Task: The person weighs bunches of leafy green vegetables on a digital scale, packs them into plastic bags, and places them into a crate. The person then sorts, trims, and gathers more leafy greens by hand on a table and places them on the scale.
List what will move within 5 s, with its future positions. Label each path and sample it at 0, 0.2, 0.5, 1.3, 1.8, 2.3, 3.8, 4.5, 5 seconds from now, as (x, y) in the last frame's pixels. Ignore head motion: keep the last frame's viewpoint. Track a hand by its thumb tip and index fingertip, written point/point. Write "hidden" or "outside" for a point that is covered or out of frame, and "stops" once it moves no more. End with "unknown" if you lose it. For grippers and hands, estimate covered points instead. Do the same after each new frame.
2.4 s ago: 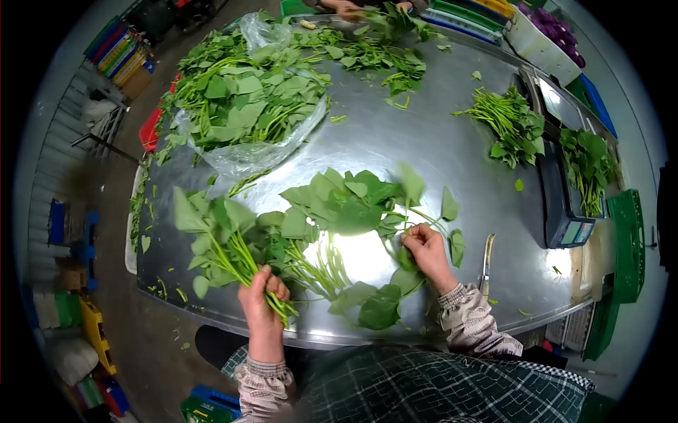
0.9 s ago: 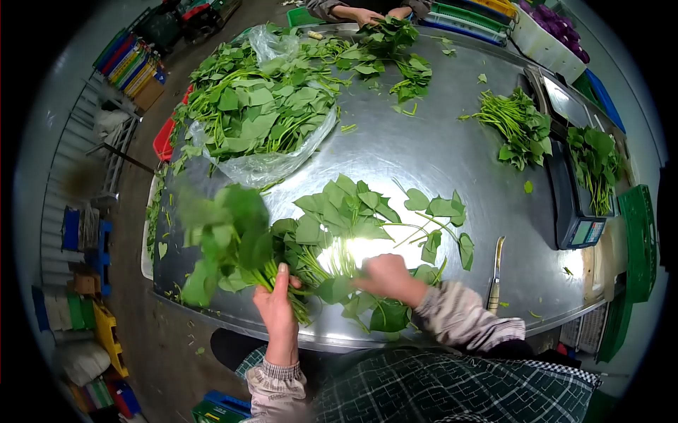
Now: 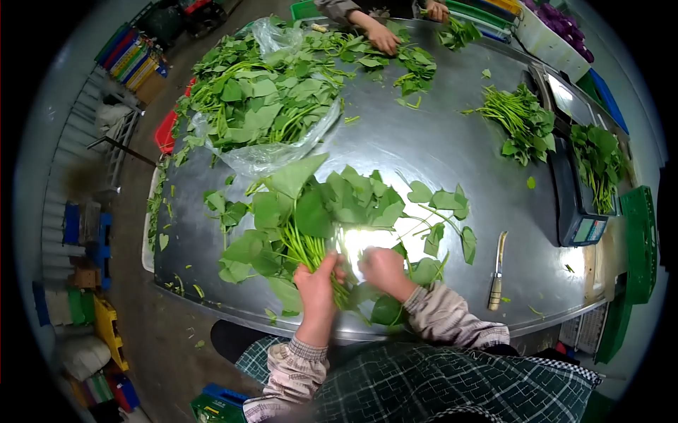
bunch of leafy green stems: (297, 231) (305, 229) (255, 227) (309, 226) (254, 241) (295, 239) (287, 220) (323, 217) (311, 229)
left hand: (332, 251)/(331, 254) (341, 260)/(337, 259) (289, 243)/(285, 246) (346, 265)/(336, 259) (292, 268)/(279, 255) (350, 268)/(340, 262) (328, 258)/(319, 244) (359, 270)/(355, 255) (362, 273)/(341, 251)
right hand: (356, 267)/(365, 261) (363, 271)/(365, 271) (421, 236)/(411, 239) (351, 280)/(360, 279) (337, 275)/(344, 273) (370, 273)/(373, 266) (416, 246)/(417, 243) (380, 282)/(375, 281) (389, 270)/(393, 276)

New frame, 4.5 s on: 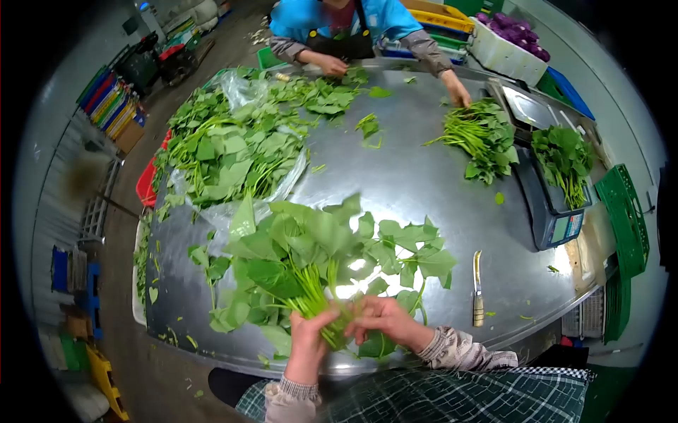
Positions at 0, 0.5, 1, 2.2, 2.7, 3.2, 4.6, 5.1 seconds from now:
bunch of leafy green stems: (297, 266) (288, 279) (202, 297) (155, 319) (242, 283) (248, 282) (291, 263) (318, 283)
loose leaves and stem trimmings: (408, 262) (408, 262) (408, 262) (408, 262) (408, 262) (408, 262) (356, 281) (163, 279)
left hand: (335, 310)/(331, 297) (339, 312)/(318, 295) (250, 319)/(241, 309) (212, 327)/(204, 320) (289, 323)/(284, 304) (278, 297)/(283, 292) (316, 312)/(313, 304) (140, 319)/(133, 317)
right hand: (357, 319)/(353, 318) (362, 307)/(367, 312) (316, 331)/(328, 323) (310, 348)/(308, 337) (298, 295)/(296, 293) (305, 337)/(299, 327) (355, 288)/(345, 272) (367, 264)/(366, 248)

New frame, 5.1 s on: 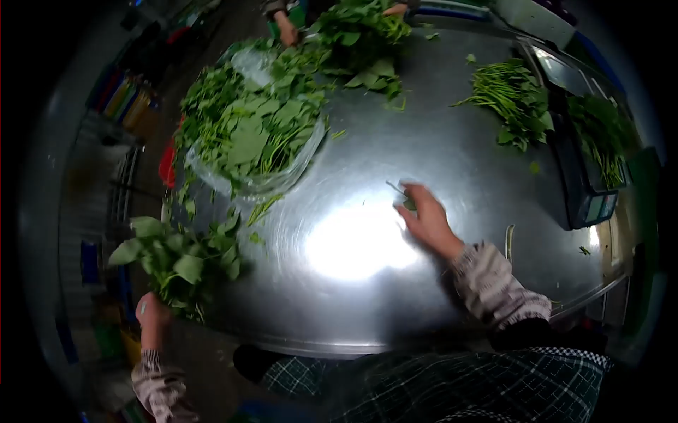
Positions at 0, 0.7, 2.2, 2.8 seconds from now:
bunch of leafy green stems: (338, 263) (377, 288) (556, 246) (643, 137)
loose leaves and stem trimmings: (185, 262) (205, 245) (205, 245) hidden
left hand: (163, 306)/(157, 304) (403, 342)/(407, 324) (552, 286)/(540, 282) (579, 251)/(573, 255)
right hand: (392, 239)/(391, 221) (379, 332)/(370, 326) (562, 298)/(554, 289) (629, 157)/(636, 163)

